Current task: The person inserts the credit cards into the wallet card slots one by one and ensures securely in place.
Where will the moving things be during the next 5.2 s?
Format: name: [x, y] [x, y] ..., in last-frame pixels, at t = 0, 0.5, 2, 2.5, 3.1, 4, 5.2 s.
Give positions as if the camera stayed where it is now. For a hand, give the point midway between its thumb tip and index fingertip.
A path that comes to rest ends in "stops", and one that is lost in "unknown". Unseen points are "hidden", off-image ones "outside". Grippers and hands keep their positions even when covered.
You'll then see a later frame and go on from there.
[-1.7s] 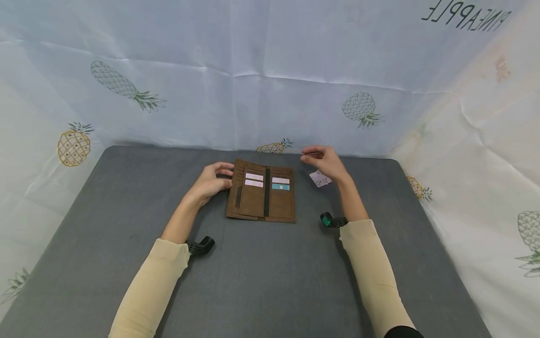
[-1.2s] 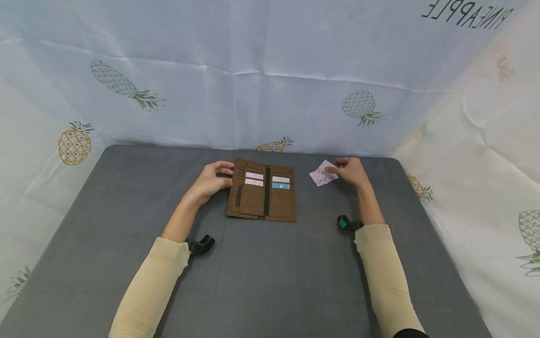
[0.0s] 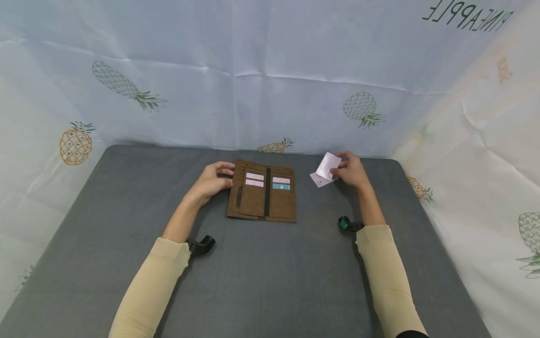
pink patterned card: [328, 166] [316, 158] [280, 164] [282, 165] [282, 169] [280, 173] [281, 175]
right hand: [335, 163] [323, 153] [283, 157] [285, 160] [285, 167] [283, 174] [300, 166]

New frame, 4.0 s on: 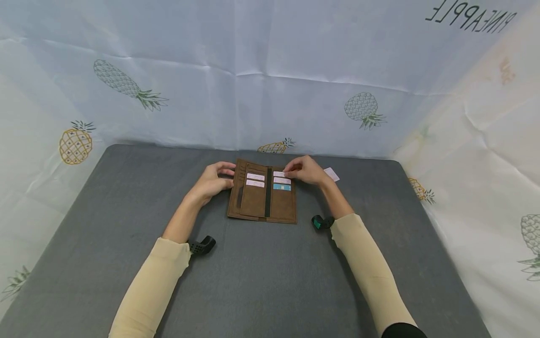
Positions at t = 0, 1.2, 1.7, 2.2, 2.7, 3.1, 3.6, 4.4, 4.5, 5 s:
pink patterned card: [330, 175] [330, 175] [326, 176] [326, 176] [324, 173] [321, 164] [304, 152] [266, 156] [264, 157] [259, 160]
right hand: [284, 175] [302, 166] [327, 170] [329, 173] [326, 168] [322, 157] [306, 145] [269, 148] [266, 149] [262, 152]

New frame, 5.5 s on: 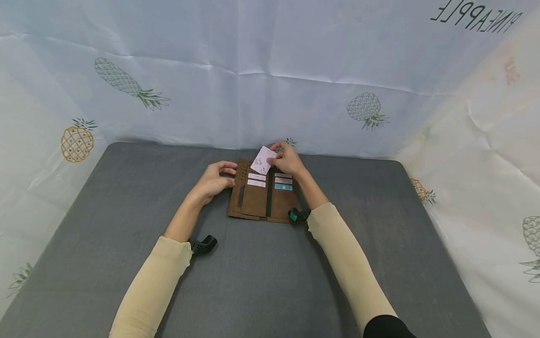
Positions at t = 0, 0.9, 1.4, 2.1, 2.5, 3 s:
pink patterned card: [263, 161] [262, 161] [260, 164] [258, 169] stops
right hand: [268, 154] [265, 156] [262, 160] [259, 169] [259, 170] [262, 167]

